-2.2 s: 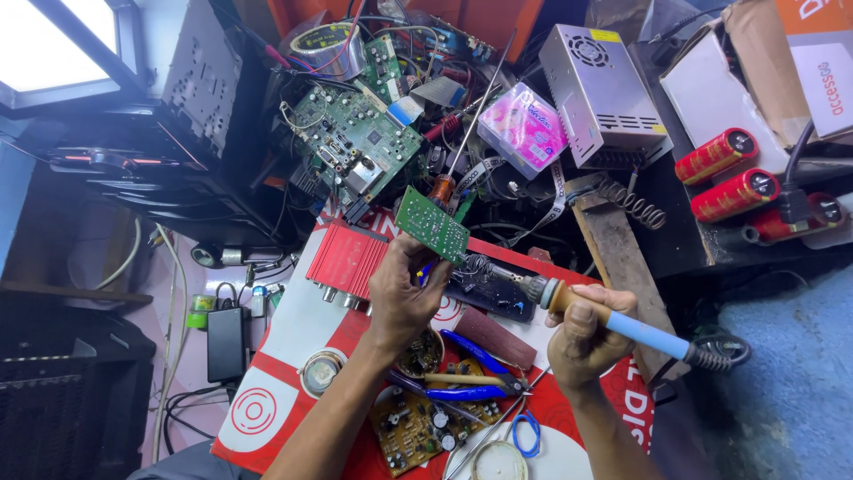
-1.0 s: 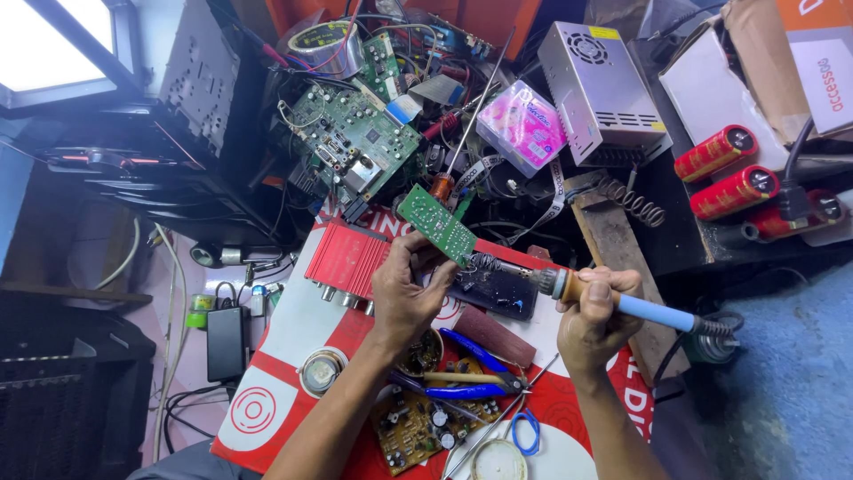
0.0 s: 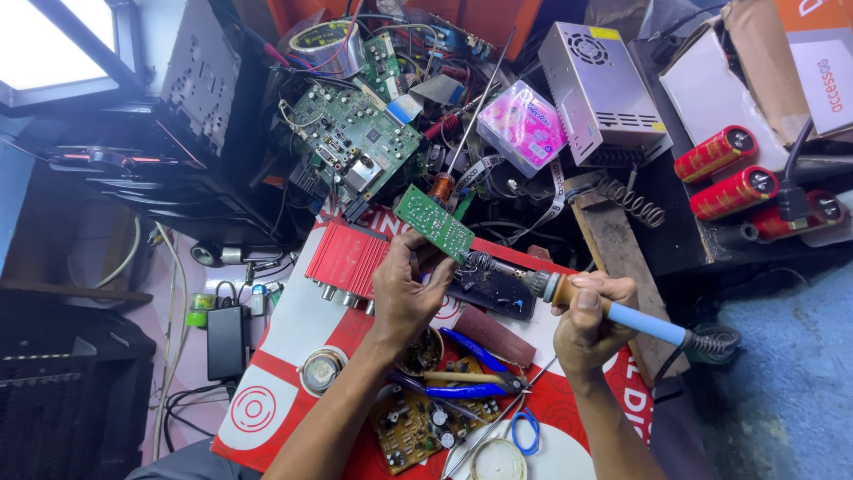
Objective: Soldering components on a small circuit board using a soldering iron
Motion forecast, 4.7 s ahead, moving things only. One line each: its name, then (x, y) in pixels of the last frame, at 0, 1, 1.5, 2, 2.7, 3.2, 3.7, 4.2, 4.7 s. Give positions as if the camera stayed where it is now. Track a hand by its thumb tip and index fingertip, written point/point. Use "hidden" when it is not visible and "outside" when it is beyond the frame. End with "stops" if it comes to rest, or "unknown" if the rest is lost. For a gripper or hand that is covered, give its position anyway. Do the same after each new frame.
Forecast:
blue-handled soldering iron: (593, 303) (576, 302) (588, 295) (582, 303) (589, 301) (590, 302) (589, 302) (589, 302) (612, 295)
right hand: (590, 291)/(580, 290) (552, 298)/(562, 284) (570, 293)/(570, 275) (568, 296)/(565, 280) (583, 296)/(572, 283) (583, 297)/(572, 282) (582, 296)/(572, 280) (581, 294)/(572, 281) (613, 286)/(592, 277)

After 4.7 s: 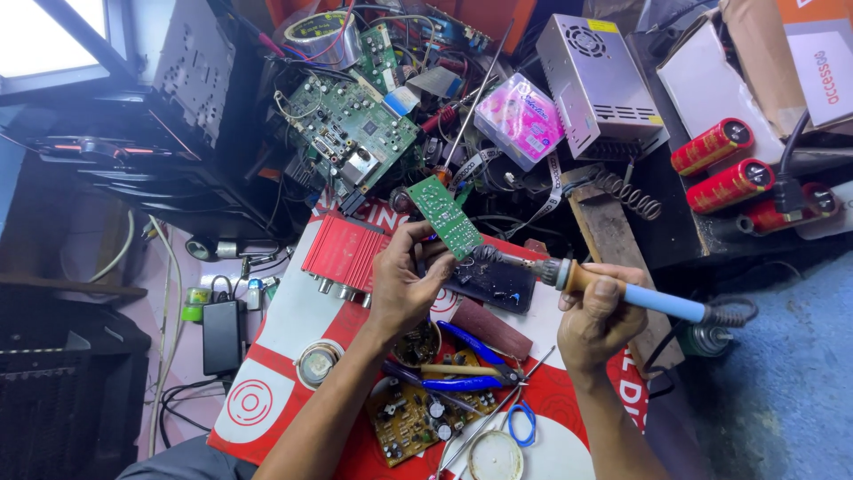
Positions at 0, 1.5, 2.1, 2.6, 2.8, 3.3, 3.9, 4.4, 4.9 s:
right hand: (610, 278)/(589, 268) (611, 268)/(614, 264) (621, 266)/(602, 272) (612, 264)/(594, 273) (610, 263)/(591, 273) (603, 268)/(587, 273) (600, 275)/(587, 276) (595, 276)/(583, 275) (592, 279)/(581, 274)

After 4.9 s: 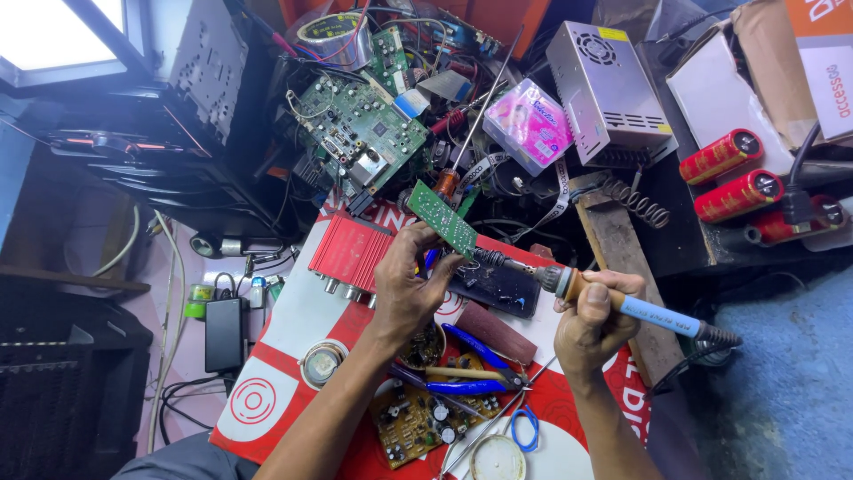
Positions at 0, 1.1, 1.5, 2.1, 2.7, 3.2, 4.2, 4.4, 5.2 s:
small green circuit board: (443, 219) (428, 218) (425, 217) (422, 217) (422, 217) (421, 217) (437, 222) (442, 223) (469, 230)
blue-handled soldering iron: (606, 296) (583, 312) (584, 311) (574, 319) (576, 317) (576, 317) (599, 306) (612, 304) (622, 289)
left hand: (463, 252)/(441, 232) (453, 249)/(429, 240) (451, 247)/(426, 241) (443, 245)/(421, 239) (443, 247)/(420, 240) (443, 247)/(420, 240) (455, 254)/(436, 246) (459, 255)/(442, 244) (471, 265)/(463, 234)
right hand: (599, 285)/(587, 280) (573, 304)/(573, 296) (569, 305)/(572, 297) (557, 312)/(563, 303) (561, 308)/(565, 300) (560, 311)/(565, 300) (596, 303)/(597, 291) (608, 299)/(606, 286) (621, 282)/(626, 268)

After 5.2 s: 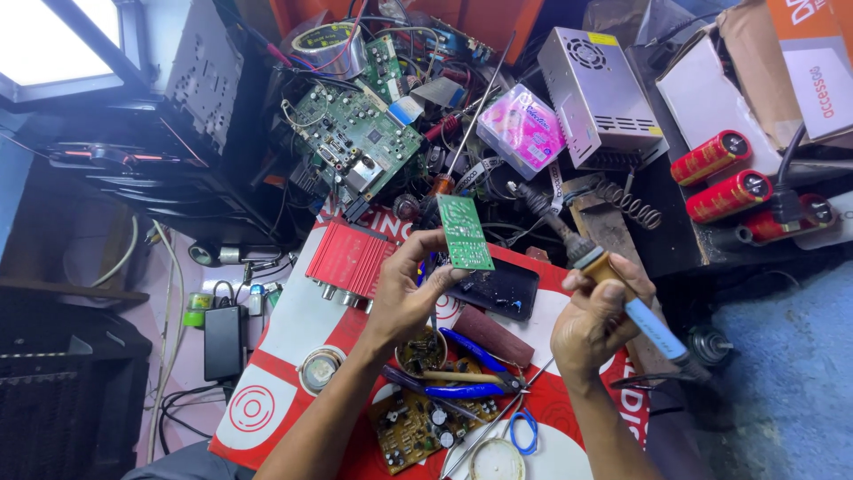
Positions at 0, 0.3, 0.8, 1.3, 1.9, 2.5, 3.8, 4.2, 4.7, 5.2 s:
small green circuit board: (464, 233) (471, 241) (481, 258) (495, 280) (517, 270) (509, 271) (506, 255) (503, 256) (504, 255) (483, 237)
blue-handled soldering iron: (616, 289) (576, 289) (547, 284) (552, 273) (571, 273) (555, 274) (553, 278) (550, 279) (554, 277) (596, 288)
left hand: (466, 268)/(458, 238) (469, 278)/(465, 248) (474, 292)/(468, 263) (481, 316)/(484, 281) (490, 301)/(486, 281) (490, 291)/(499, 286) (484, 281)/(476, 262) (478, 279)/(471, 264) (478, 278)/(472, 264) (458, 262)/(455, 250)
right hand: (614, 282)/(620, 268) (564, 289)/(577, 262) (498, 306)/(525, 286) (483, 335)/(539, 272) (489, 315)/(560, 270) (487, 321)/(545, 272) (482, 298)/(538, 274) (479, 297)/(534, 273) (481, 297)/(539, 270) (593, 293)/(606, 268)

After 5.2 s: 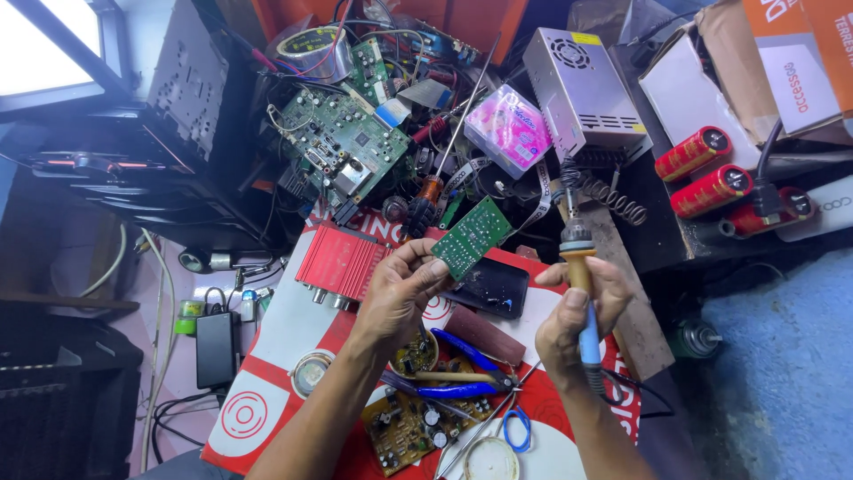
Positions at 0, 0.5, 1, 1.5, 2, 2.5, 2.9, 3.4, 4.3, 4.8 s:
small green circuit board: (472, 237) (473, 242) (471, 242) (469, 240) (463, 233) (459, 232) stops
blue-handled soldering iron: (582, 285) (614, 300) (598, 295) (583, 296) (567, 301) (560, 302) (562, 298) (566, 290) stops
left hand: (448, 263)/(445, 251) (447, 262)/(445, 252) (449, 263)/(445, 253) (443, 261)/(442, 251) (436, 254)/(436, 245) stops
right hand: (580, 291)/(593, 266) (631, 296)/(594, 281) (610, 287)/(572, 279) (569, 281)/(564, 279) (552, 293)/(554, 284) (542, 297)/(548, 288) (542, 298)/(546, 287) (549, 297)/(550, 283) stops

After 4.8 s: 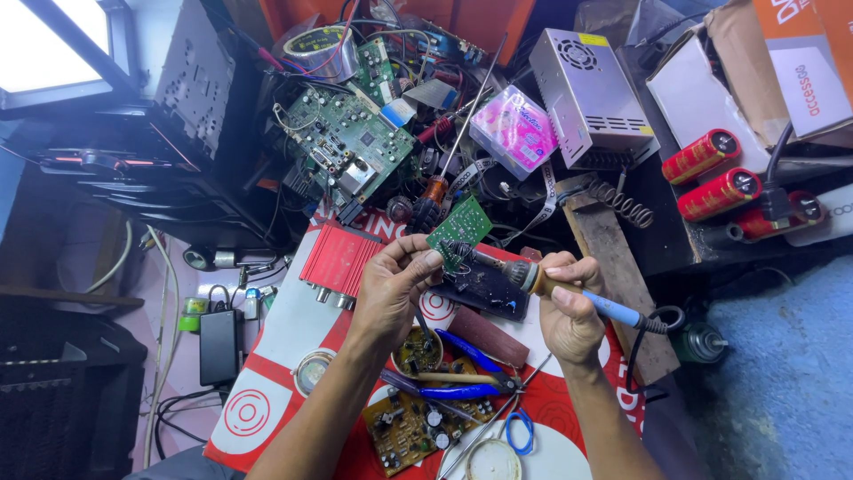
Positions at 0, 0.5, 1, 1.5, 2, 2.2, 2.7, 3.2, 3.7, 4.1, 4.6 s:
blue-handled soldering iron: (570, 292) (571, 291) (573, 291) (574, 291) (575, 290) (576, 290) (575, 291) (575, 293) (577, 292) (582, 283) (576, 269)
right hand: (555, 295)/(553, 280) (556, 294)/(553, 279) (561, 292)/(556, 279) (561, 292)/(557, 279) (566, 290)/(561, 277) (567, 290)/(563, 277) (562, 286)/(556, 277) (562, 289)/(556, 278) (566, 288)/(560, 278) (581, 269)/(569, 270) (555, 268)/(568, 253)

